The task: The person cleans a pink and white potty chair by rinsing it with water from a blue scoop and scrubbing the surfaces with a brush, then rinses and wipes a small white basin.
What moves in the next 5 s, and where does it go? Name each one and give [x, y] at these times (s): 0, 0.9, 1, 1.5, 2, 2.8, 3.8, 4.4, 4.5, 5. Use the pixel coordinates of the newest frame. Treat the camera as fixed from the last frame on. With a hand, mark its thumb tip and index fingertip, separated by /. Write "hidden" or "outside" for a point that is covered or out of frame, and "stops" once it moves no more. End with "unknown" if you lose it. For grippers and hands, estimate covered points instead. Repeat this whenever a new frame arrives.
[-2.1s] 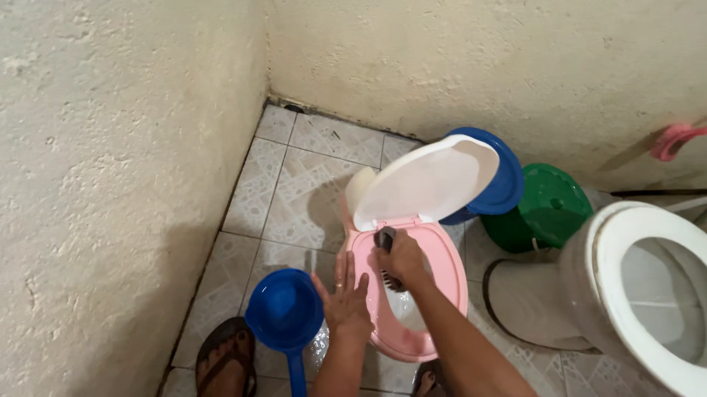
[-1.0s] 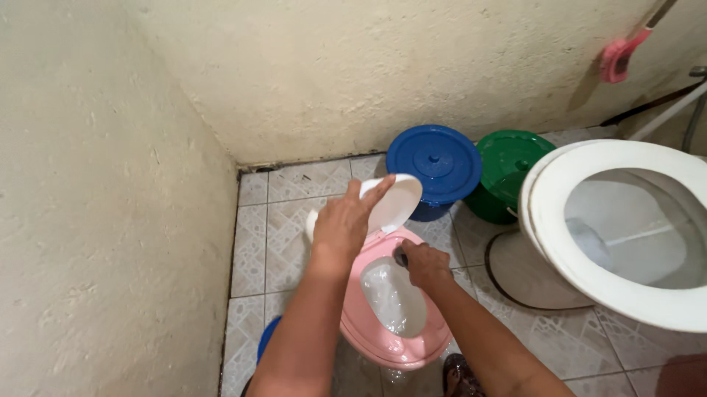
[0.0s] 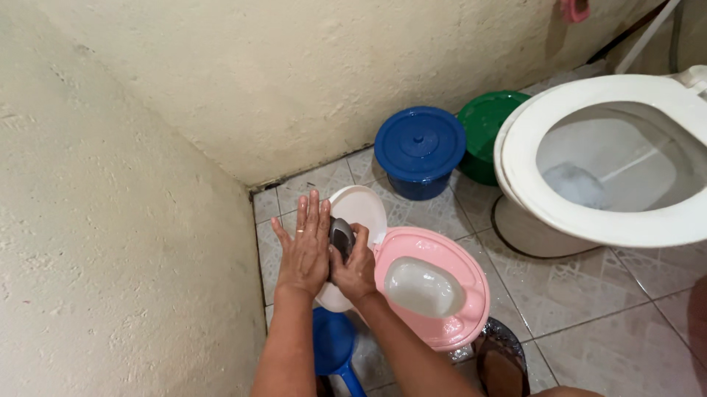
pink and white potty chair: [403, 276] [397, 274] [399, 275] [383, 278] [376, 272] [377, 281] [380, 277] [375, 271] [373, 273] [370, 279]
dark gray scrub brush: [342, 240] [344, 236] [344, 230] [352, 217] [351, 239] [351, 211] [357, 208] [378, 231] [352, 220] [343, 226]
left hand: [320, 243]/[325, 203] [332, 242]/[322, 203] [337, 243]/[322, 204] [350, 254]/[320, 199] [352, 272]/[314, 196] [337, 273]/[318, 192] [336, 265]/[318, 189] [334, 265]/[317, 188] [332, 266]/[318, 189] [330, 239]/[318, 190]
right hand: [329, 248]/[350, 227] [339, 250]/[348, 231] [338, 243]/[341, 231] [361, 240]/[358, 238] [355, 266]/[354, 260] [346, 241]/[347, 237] [355, 229]/[352, 224] [370, 250]/[364, 242] [355, 246]/[349, 240] [338, 249]/[337, 246]

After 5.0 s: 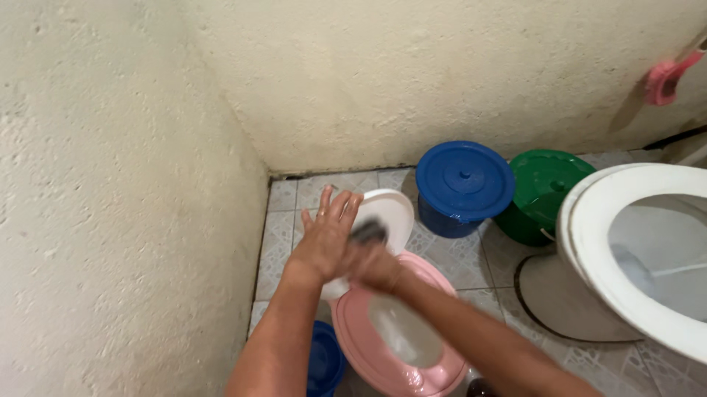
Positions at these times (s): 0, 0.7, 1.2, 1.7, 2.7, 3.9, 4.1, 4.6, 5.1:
pink and white potty chair: [389, 303] [387, 298] [387, 297] [389, 296] [388, 295] [384, 291] [384, 286] stops
dark gray scrub brush: [366, 237] [369, 253] [393, 232] [416, 231] [385, 217] [377, 249] [366, 263] [372, 275] [385, 276]
left hand: [356, 250]/[357, 195] [374, 226]/[367, 194] [372, 224]/[365, 192] [377, 223]/[369, 191] [370, 221]/[361, 189] [377, 218]/[371, 185] [377, 218]/[372, 184] [379, 227]/[377, 190] [360, 235]/[370, 188]
right hand: [355, 260]/[354, 257] [352, 275]/[344, 271] [385, 253]/[382, 245] [410, 237]/[405, 223] [371, 243]/[366, 235] [341, 267]/[332, 251] [331, 273]/[321, 254] [332, 291]/[328, 285] [346, 288]/[338, 282]

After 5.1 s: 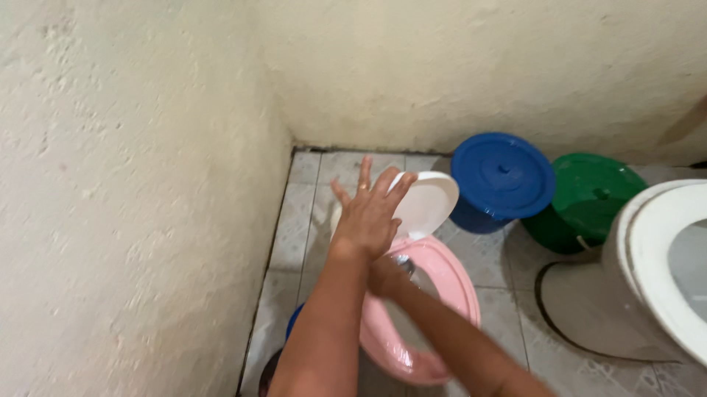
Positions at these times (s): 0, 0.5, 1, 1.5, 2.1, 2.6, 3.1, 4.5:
pink and white potty chair: [411, 276] [404, 277] [405, 276] [399, 279] [391, 275] [390, 275] [396, 281] [395, 282]
dark gray scrub brush: [400, 267] [406, 259] [372, 269] [366, 283] [384, 322] [388, 311] [400, 340] [460, 316]
left hand: [391, 223]/[410, 176] [369, 244]/[382, 214] [382, 317]/[370, 276] [380, 359]/[360, 307] [373, 381]/[352, 302] [375, 383]/[350, 300] [369, 346]/[369, 293] [411, 370]/[395, 308]
right hand: [359, 274]/[351, 266] [372, 273]/[371, 261] [370, 281]/[366, 267] [364, 295]/[357, 286] [378, 326]/[370, 312] [390, 325]/[387, 312] [410, 351]/[401, 338] [460, 327]/[456, 318]

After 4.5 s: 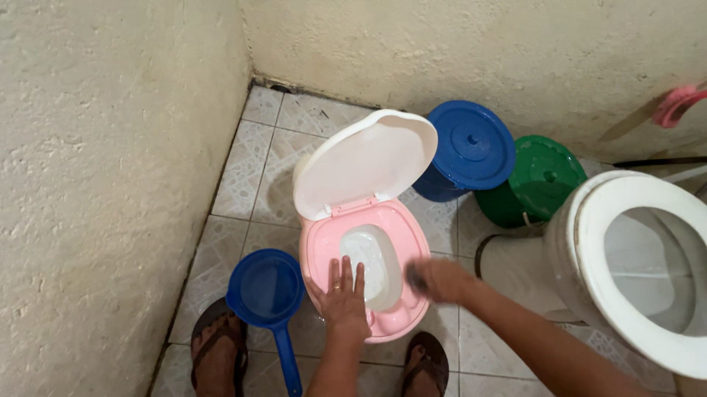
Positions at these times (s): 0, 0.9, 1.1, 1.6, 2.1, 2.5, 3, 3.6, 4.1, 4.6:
dark gray scrub brush: [419, 278] [400, 329] [399, 319] [376, 320] [335, 277] [329, 273] [318, 259] [315, 266] [317, 270] [334, 276]
left hand: [366, 324]/[358, 264] [375, 322]/[359, 269] [348, 327]/[353, 280] [299, 360]/[311, 311] [289, 343]/[300, 301] [287, 327]/[289, 286] [289, 319]/[289, 282] [285, 315]/[279, 297] [273, 330]/[276, 313] [265, 321]/[268, 307]
right hand: [417, 289]/[414, 279] [406, 336]/[389, 323] [404, 337]/[399, 315] [375, 338]/[363, 326] [334, 290]/[336, 282] [317, 284]/[321, 263] [308, 273]/[320, 257] [308, 283]/[321, 263] [309, 289]/[323, 268] [326, 286]/[327, 269]

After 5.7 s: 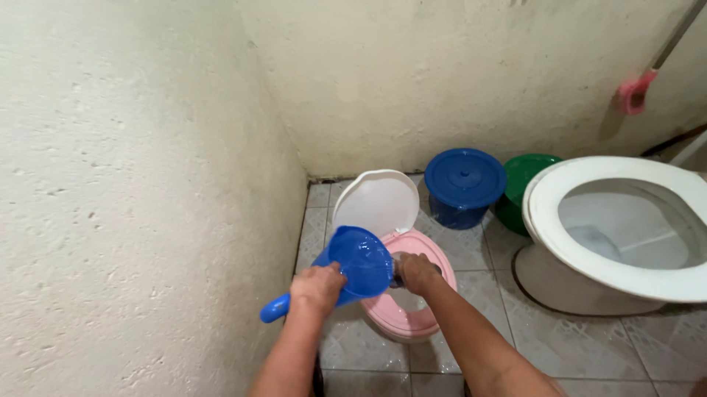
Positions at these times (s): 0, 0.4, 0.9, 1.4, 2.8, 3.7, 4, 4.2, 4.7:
dark gray scrub brush: [409, 272] [411, 272] [408, 251] [419, 260] [416, 247] [411, 275] [405, 283] [411, 278] [432, 269]
blue water scoop: [353, 265] [342, 282] [352, 253] [350, 272] [362, 241] [360, 276] [349, 275] [357, 270] [378, 252]
left hand: [329, 285]/[337, 287] [329, 285]/[333, 287] [338, 254]/[337, 254] [330, 284]/[349, 269] [345, 237]/[345, 237] [351, 278]/[349, 273] [347, 282]/[346, 276] [366, 273]/[364, 267] [364, 263]/[366, 265]
right hand: [404, 277]/[400, 272] [412, 277]/[400, 264] [396, 251]/[392, 250] [415, 264]/[403, 256] [403, 251]/[399, 242] [412, 283]/[400, 273] [412, 286]/[401, 278] [409, 288]/[405, 280] [424, 278]/[424, 266]

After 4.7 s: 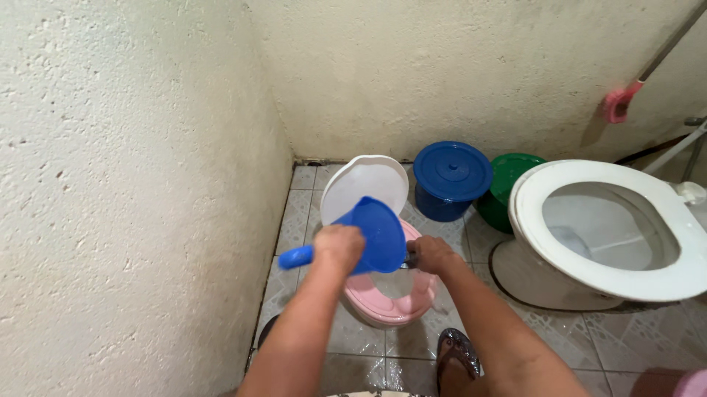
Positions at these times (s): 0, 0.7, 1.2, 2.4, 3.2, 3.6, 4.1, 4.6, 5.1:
dark gray scrub brush: [416, 258] [413, 280] [424, 283] [420, 294] [396, 246] [344, 245] [381, 275] [353, 280] [340, 303]
blue water scoop: [368, 237] [354, 301] [330, 300] [314, 286] [336, 261] [333, 266] [287, 241] [304, 258] [297, 283]
left hand: [351, 247]/[353, 249] [359, 301]/[357, 295] [329, 305]/[329, 297] [327, 293]/[330, 290] [324, 289]/[329, 289] [319, 295]/[324, 294] [278, 273]/[290, 269] [296, 288]/[303, 285] [309, 319]/[310, 304]
right hand: [409, 266]/[409, 254] [410, 290]/[403, 283] [423, 286]/[413, 282] [419, 304]/[410, 294] [398, 251]/[393, 244] [350, 248]/[341, 239] [370, 278]/[381, 266] [359, 287]/[358, 272] [349, 318]/[345, 293]

